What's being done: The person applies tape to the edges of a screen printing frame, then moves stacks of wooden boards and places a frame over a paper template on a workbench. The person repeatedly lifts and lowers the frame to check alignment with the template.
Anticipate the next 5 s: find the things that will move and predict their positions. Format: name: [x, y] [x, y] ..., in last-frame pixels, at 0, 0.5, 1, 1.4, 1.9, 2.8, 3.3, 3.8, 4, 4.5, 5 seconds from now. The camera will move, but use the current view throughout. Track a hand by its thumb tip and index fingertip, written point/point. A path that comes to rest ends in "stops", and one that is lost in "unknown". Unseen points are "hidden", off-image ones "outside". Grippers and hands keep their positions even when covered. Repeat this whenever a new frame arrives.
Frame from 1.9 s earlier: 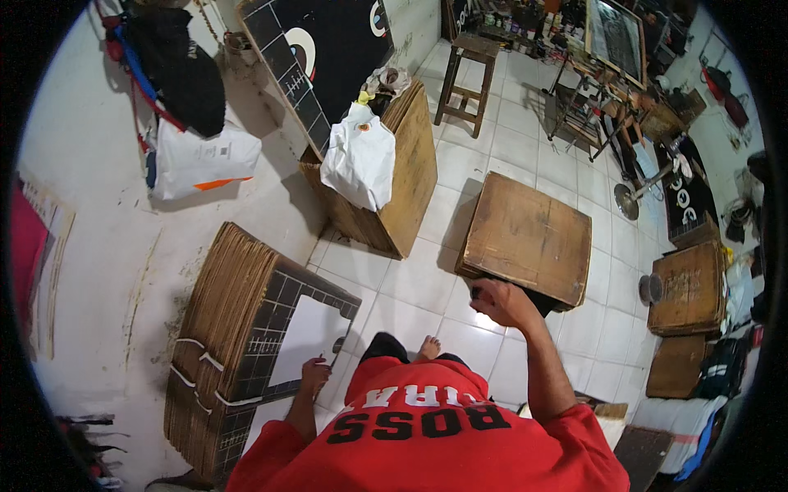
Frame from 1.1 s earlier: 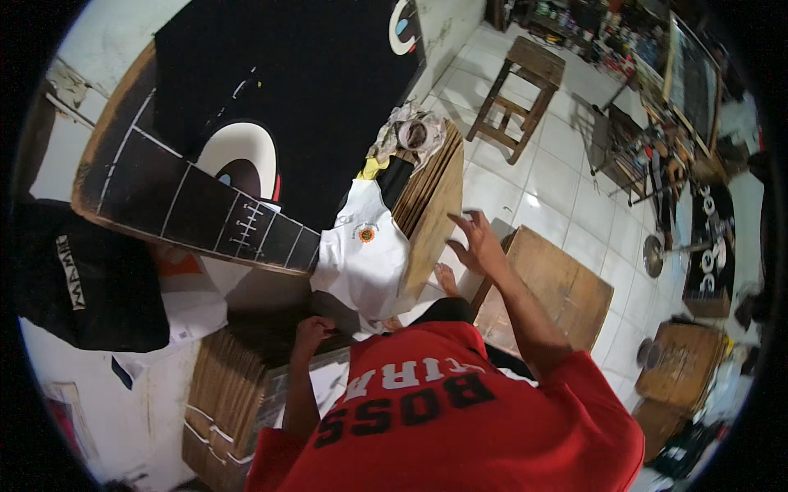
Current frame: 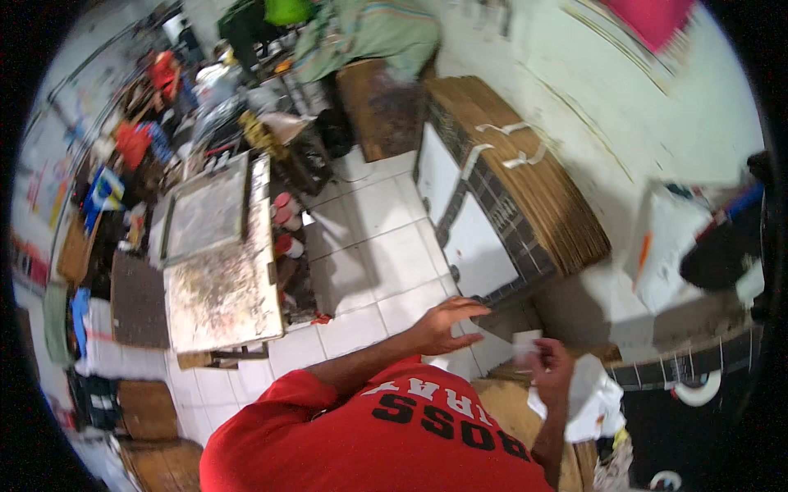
roll of clear tape: [527, 349] [336, 222] [246, 240] [238, 235] [207, 162] [204, 47] [225, 110] [254, 124] [254, 124] [245, 128] [235, 128]
screen printing frame: [204, 209] [204, 209] [204, 209] [203, 198] [185, 142] [181, 95] [209, 90] [222, 107] stops
left hand: [475, 339]/[485, 313] [341, 228]/[339, 225] [242, 258]/[244, 257] [234, 258]/[236, 258] [187, 171]/[189, 174] [198, 61]/[194, 68] [215, 129]/[214, 132] [247, 143]/[247, 144] [247, 143]/[246, 144] [240, 146]/[239, 146] [229, 142]/[230, 144]
right hand: [529, 358]/[535, 345] [347, 228]/[344, 216] [292, 147]/[286, 143] [277, 153]/[281, 159] [273, 165]/[278, 167] [218, 92]/[205, 86] [227, 65]/[228, 61] [251, 77]/[252, 78] [253, 79]/[254, 81] [231, 93]/[227, 82] [232, 98]/[225, 91]

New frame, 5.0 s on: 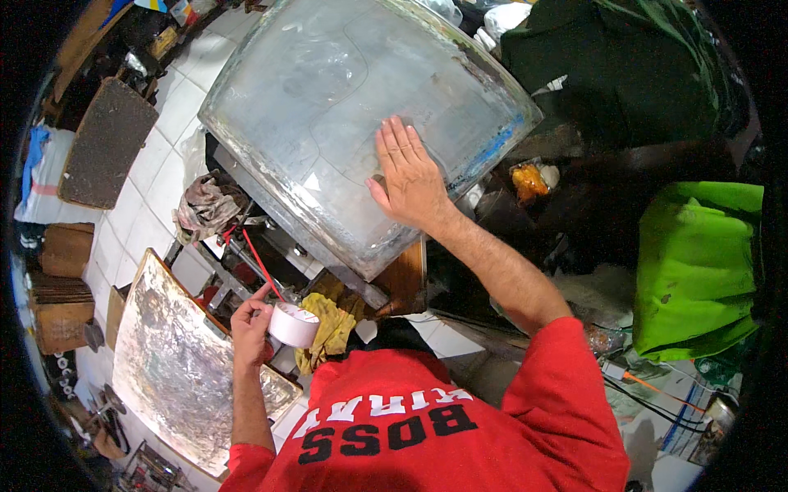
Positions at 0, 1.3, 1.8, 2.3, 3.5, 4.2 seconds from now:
roll of clear tape: [293, 325] [485, 262] [543, 250] [593, 295] [398, 270] [398, 270]
screen printing frame: [363, 123] [363, 123] [363, 123] [363, 123] [360, 106] [127, 311]
left hand: [269, 308]/[267, 311] [372, 234]/[368, 239] [306, 280]/[295, 303] [363, 491]/[349, 467] unknown
right hand: [377, 172]/[389, 122] [466, 269]/[464, 226] [531, 309]/[535, 295] [600, 341]/[591, 322] [483, 163]/[469, 163] [244, 441]/[231, 434]

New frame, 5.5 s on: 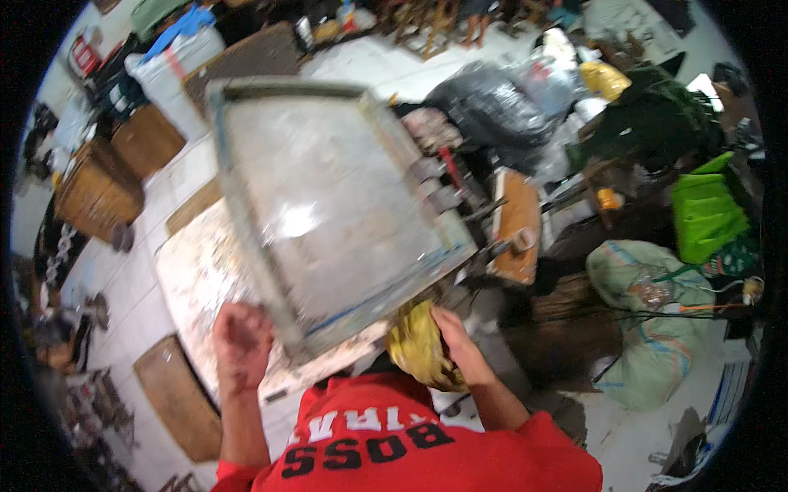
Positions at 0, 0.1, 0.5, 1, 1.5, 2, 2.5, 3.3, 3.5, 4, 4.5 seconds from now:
stained yellow rag: [421, 344] [383, 362] [340, 373] [334, 357] stops
left hand: [240, 331]/[240, 317] [236, 346]/[244, 316] [235, 336]/[251, 315] [272, 319]/[268, 315] [325, 309]/[303, 299] [320, 240]/[317, 232] [328, 245]/[330, 225] [330, 246]/[321, 219] [330, 246]/[321, 216] [330, 246]/[321, 217] [330, 246]/[316, 209]
right hand: [434, 305]/[426, 306] [400, 283]/[393, 280] [314, 322]/[316, 309] [344, 361]/[347, 339] [343, 320]/[343, 308] [348, 267]/[351, 264] [345, 277]/[357, 260] stops

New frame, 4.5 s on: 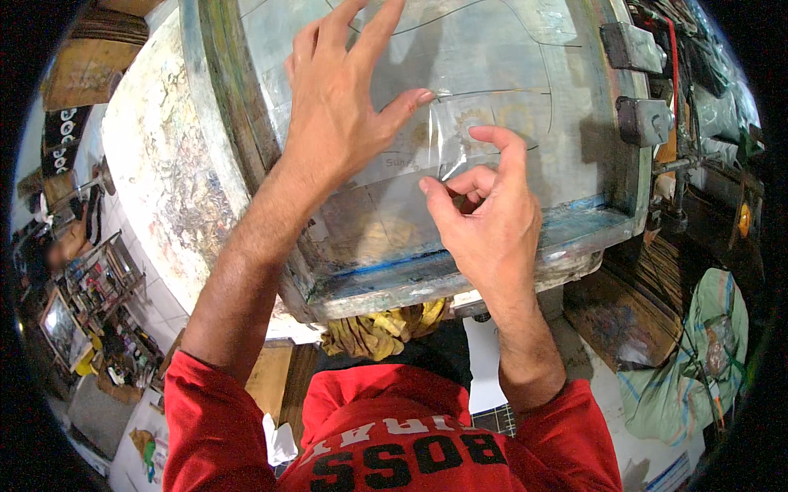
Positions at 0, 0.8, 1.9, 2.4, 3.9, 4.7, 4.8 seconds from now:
roll of clear tape: [680, 204] [680, 204] [659, 188] [660, 248] hidden [249, 295] [249, 295]
screen printing frame: [425, 113] [425, 113] [425, 113] [425, 113] [425, 113] [415, 38] [423, 38]
left hand: [424, 91]/outside [460, 169]/[442, 81] [563, 293]/[550, 234] [610, 345]/[614, 301] unknown
right hand: [433, 186]/[479, 138] [575, 287]/[606, 283] [649, 187]/[661, 177] [657, 247]/[663, 232] unknown

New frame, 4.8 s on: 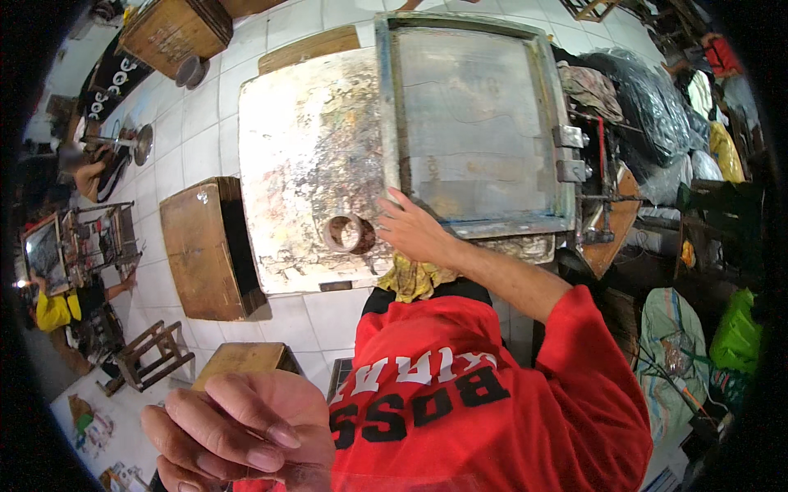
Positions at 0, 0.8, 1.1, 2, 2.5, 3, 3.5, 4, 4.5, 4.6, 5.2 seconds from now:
screen printing frame: [474, 127] [702, 146] [668, 139] [658, 144] [675, 158] stops
left hand: outside [620, 302]/[614, 298] [685, 192]/[686, 162] [723, 229]/[724, 202] [705, 203]/[711, 177] [690, 173]/[689, 164] [686, 175]/[685, 172] [685, 198]/[688, 189] [689, 193]/[690, 166] stops

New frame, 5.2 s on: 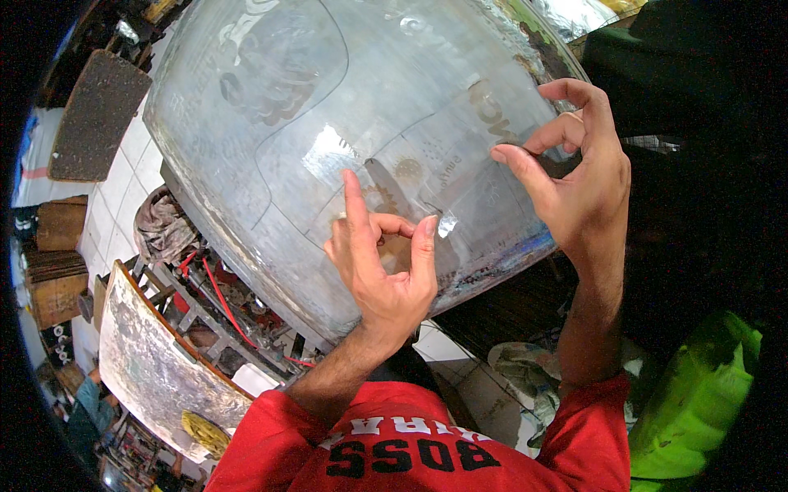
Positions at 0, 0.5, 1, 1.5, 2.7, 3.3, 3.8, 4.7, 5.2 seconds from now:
left hand: [431, 223]/[347, 175] [435, 217]/[354, 165] [440, 210]/[357, 157] [445, 206]/[356, 152] [425, 221]/[424, 164] [526, 202]/[524, 94] [540, 193]/[530, 102] [288, 388]/[260, 380] [203, 431]/[188, 437]
right hand: [512, 150]/[551, 90] [518, 139]/[559, 79] [519, 131]/[562, 70] [519, 126]/[562, 67] [478, 233]/[599, 157] [521, 307]/[580, 275] [498, 326]/[541, 292] [499, 103]/[511, 52] [337, 319]/[336, 301]

